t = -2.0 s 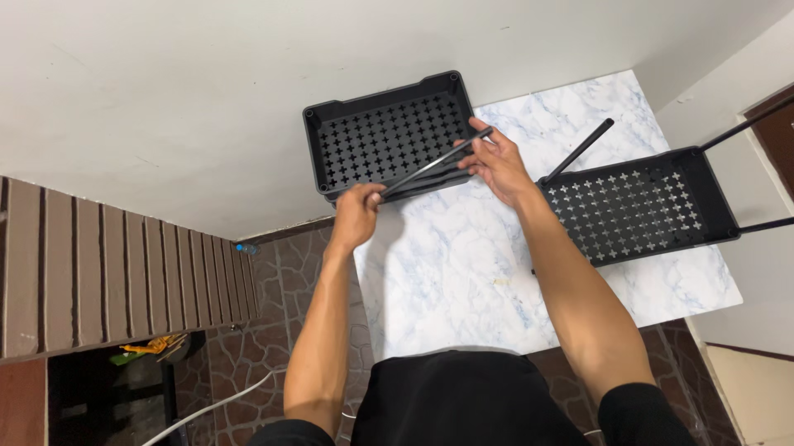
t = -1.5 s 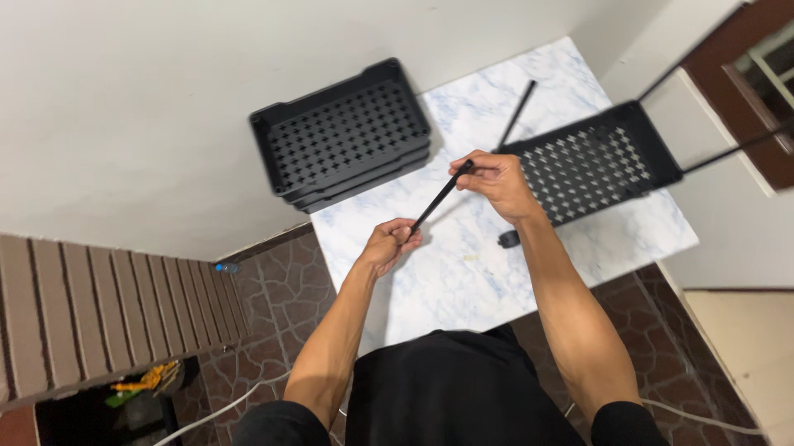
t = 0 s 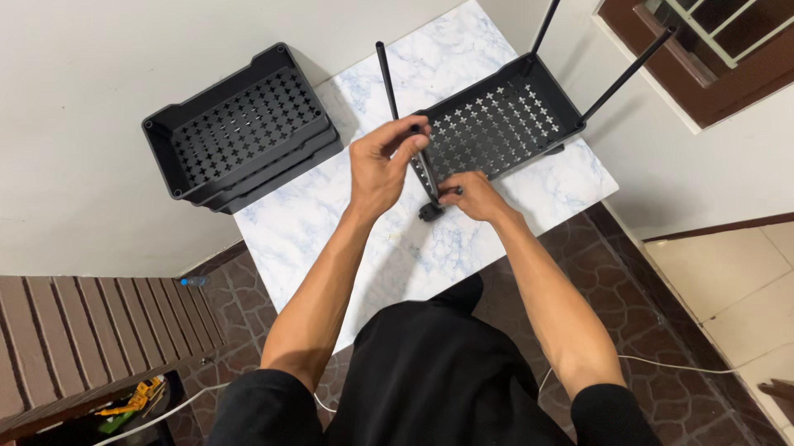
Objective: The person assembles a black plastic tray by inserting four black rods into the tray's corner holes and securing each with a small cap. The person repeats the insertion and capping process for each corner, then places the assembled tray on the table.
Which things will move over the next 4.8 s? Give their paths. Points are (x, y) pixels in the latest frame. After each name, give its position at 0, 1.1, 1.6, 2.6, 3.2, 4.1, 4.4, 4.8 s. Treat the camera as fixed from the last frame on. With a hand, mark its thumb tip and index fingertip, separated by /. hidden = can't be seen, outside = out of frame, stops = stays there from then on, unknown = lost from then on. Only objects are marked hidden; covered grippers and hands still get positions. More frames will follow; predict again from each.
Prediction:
black rod: (426, 165) (442, 174) (439, 173) (436, 171) (442, 171) stops
left hand: (424, 142)/(423, 122) (445, 165)/(447, 146) (443, 169)/(447, 152) (440, 172)/(454, 147) (451, 182)/(454, 152) (440, 180)/(446, 160) (442, 180)/(448, 155) (444, 178)/(453, 154)
right hand: (443, 203)/(440, 193) (434, 195)/(438, 180) (436, 188)/(435, 170) (435, 188)/(432, 175) (436, 187)/(441, 174) (437, 193)/(441, 180) stops

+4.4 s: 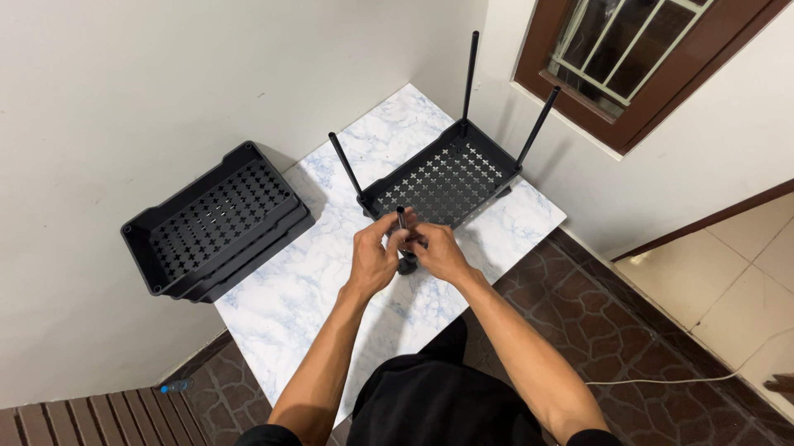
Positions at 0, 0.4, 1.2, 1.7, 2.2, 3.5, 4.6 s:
left hand: (407, 233)/(408, 211) (408, 231)/(412, 209) (402, 232)/(410, 216) (406, 236)/(406, 227) (404, 234)/(404, 221) (404, 233)/(404, 224) (403, 238)/(407, 230)
right hand: (407, 242)/(404, 232) (406, 243)/(405, 235) (421, 221)/(414, 193) (409, 219)/(389, 208) (398, 222)/(392, 208) (396, 226)/(389, 206) (398, 224)/(397, 206)

